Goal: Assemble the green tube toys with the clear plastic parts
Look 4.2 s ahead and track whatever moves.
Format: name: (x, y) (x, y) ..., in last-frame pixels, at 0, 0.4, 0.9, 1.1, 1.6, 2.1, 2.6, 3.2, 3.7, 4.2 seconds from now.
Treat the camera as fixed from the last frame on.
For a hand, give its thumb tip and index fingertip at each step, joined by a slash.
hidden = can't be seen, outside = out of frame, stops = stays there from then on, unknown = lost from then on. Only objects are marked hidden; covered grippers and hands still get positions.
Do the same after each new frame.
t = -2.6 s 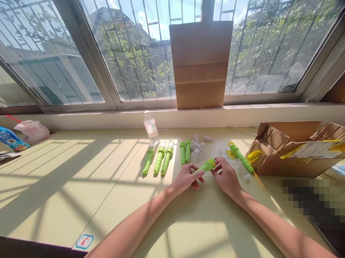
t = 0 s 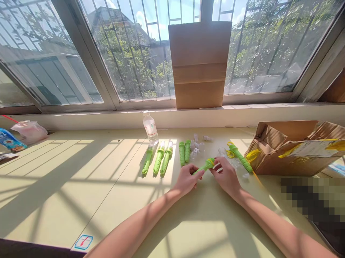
left hand: (206, 170)/(202, 175) (203, 175)/(201, 170) (203, 173)/(201, 173) (204, 172)/(201, 173) (205, 169)/(201, 175) (208, 175)/(200, 178) (206, 171)/(201, 180) (206, 176)/(198, 183) (207, 175)/(201, 182) (206, 173)/(205, 176)

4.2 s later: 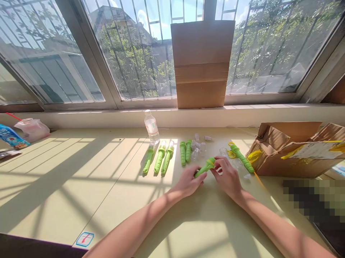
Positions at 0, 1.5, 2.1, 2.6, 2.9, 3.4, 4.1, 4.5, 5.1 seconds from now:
left hand: (207, 173)/(206, 176) (204, 175)/(204, 169) (205, 171)/(202, 172) (205, 167)/(200, 172) (203, 164)/(202, 173) (206, 172)/(201, 173) (203, 166)/(202, 174) (203, 164)/(200, 166) (205, 171)/(201, 164)
right hand: (213, 167)/(215, 169) (213, 167)/(216, 165) (213, 166)/(217, 165) (213, 166)/(217, 165) (213, 166)/(217, 166) (211, 167)/(213, 164) (212, 166)/(214, 168) (210, 167)/(211, 172) (209, 172)/(204, 164)

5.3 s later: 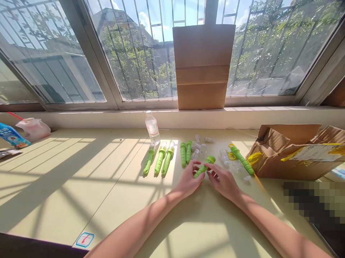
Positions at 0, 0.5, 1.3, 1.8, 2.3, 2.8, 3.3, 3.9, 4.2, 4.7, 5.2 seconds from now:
green ribbed tube toy: (203, 168) (204, 173) (210, 169) (211, 164) (211, 163) (208, 165) (209, 165) (210, 165) (210, 166) (208, 165) (211, 165)
clear plastic nozzle: hidden hidden hidden hidden hidden hidden hidden (194, 143) (190, 143) (195, 149) (198, 151)
left hand: (206, 173)/(202, 166) (211, 177)/(203, 165) (211, 175)/(207, 168) (205, 169)/(202, 165) (197, 165)/(195, 159) (194, 160)/(195, 155) (196, 149)/(197, 145) (194, 144)/(197, 143) (192, 143)/(194, 139) (200, 149)/(199, 147) (204, 152)/(201, 147)
right hand: (210, 173)/(203, 166) (213, 176)/(201, 165) (211, 174)/(203, 166) (212, 170)/(207, 169) (212, 169)/(204, 164) (212, 170)/(205, 160) (213, 170)/(206, 160) stops

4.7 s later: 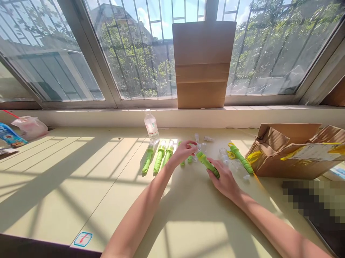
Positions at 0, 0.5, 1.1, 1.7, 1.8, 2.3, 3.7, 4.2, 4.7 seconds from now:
clear plastic nozzle: (194, 148) (197, 150) (201, 148) (200, 149) (200, 149) (200, 148) (199, 149) (199, 149) (197, 153)
clear plastic cap: hidden hidden hidden (197, 159) (197, 159) (198, 162) (198, 162) (185, 146) (188, 145)
left hand: (199, 148)/(198, 146) (203, 151)/(201, 146) (195, 150)/(198, 148) (204, 164)/(205, 155) (204, 166)/(206, 159) (206, 169)/(208, 162) (204, 172)/(205, 163) (194, 151)/(187, 144) (197, 149)/(189, 142)
right hand: (210, 170)/(206, 160) (210, 167)/(208, 160) (212, 165)/(210, 169) (211, 166)/(207, 165) (211, 165)/(207, 165) (211, 166)/(206, 163) stops

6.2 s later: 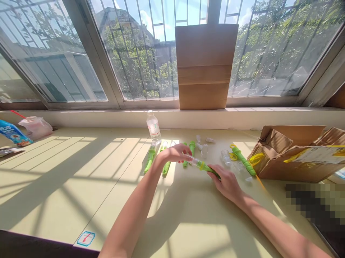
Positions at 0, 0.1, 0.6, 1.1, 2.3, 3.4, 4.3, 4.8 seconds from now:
left hand: (194, 160)/(192, 158) (193, 162)/(192, 158) (188, 168)/(192, 162) (198, 165)/(195, 166) (191, 174)/(196, 164) (197, 151)/(191, 155) (196, 149)/(192, 149) (190, 136)/(190, 146)

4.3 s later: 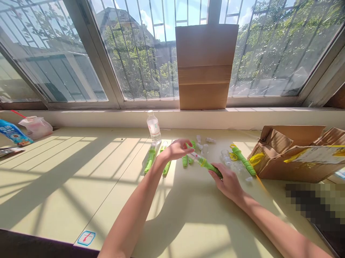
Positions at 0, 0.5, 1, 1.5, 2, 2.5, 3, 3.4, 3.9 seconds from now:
green ribbed tube toy: (211, 168) (206, 170) (203, 176) (204, 172) (204, 175) (206, 174) (205, 178) (207, 172) (204, 177)
clear plastic nozzle: (197, 157) (192, 161) (191, 161) (191, 159) (190, 159) (192, 161) (193, 163) (194, 159) (193, 162)
left hand: (197, 149)/(193, 150) (190, 136)/(190, 146) (187, 135)/(186, 146) (186, 138)/(186, 148) (187, 135)/(188, 147) (188, 136)/(189, 149) (189, 135)/(191, 150) (192, 135)/(193, 148) (190, 136)/(191, 151)
right hand: (212, 171)/(210, 168) (207, 174)/(206, 172) (203, 176)/(203, 184) (204, 177)/(203, 179) (203, 176)/(206, 185) (203, 178)/(209, 182) (201, 184)/(212, 190) (203, 177)/(212, 182) (200, 182)/(210, 186)

